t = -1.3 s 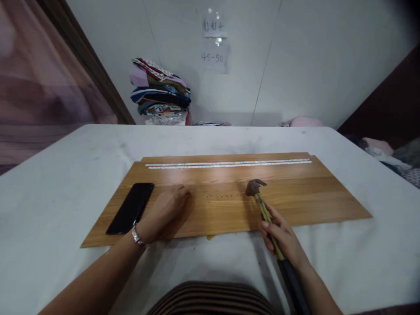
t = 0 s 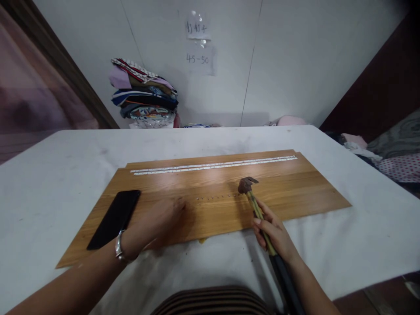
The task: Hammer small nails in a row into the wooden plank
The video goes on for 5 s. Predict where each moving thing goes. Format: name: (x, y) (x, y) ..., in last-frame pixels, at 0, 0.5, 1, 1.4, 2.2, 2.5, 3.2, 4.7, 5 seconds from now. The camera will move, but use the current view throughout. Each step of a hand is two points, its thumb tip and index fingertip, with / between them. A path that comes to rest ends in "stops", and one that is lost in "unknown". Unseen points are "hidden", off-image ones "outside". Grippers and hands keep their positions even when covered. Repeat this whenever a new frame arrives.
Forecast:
left hand: (179, 208)/(180, 214) (190, 207)/(190, 212) (238, 193)/(240, 192) (241, 192)/(248, 182) (239, 191)/(247, 179) (239, 192)/(246, 181) (230, 211)/(231, 210) (230, 218)/(228, 223) (230, 218)/(227, 222)
right hand: (254, 217)/(251, 197) (254, 216)/(251, 196) (260, 212)/(257, 195) (261, 212)/(257, 194) (260, 213)/(257, 194) (259, 214)/(256, 194) (258, 216)/(254, 196) stops

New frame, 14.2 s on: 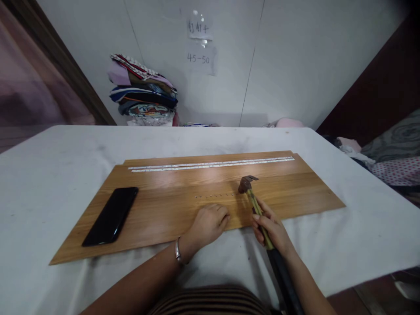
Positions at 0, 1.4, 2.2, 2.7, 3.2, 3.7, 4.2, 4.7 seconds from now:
claw hammer with yellow and black handle: (266, 235) (268, 235) (270, 244) (270, 244) (270, 243) (270, 241) stops

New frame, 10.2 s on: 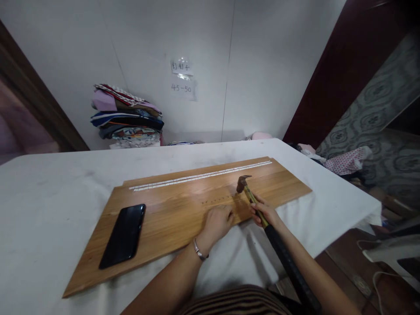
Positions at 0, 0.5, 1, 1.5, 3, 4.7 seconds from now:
claw hammer with yellow and black handle: (267, 227) (267, 226) (268, 224) (267, 227) (268, 225) (269, 212)
right hand: (251, 204)/(246, 191) (250, 204)/(246, 192) (253, 202)/(249, 189) (250, 205)/(246, 192) (253, 203)/(251, 188) (238, 194)/(238, 194)

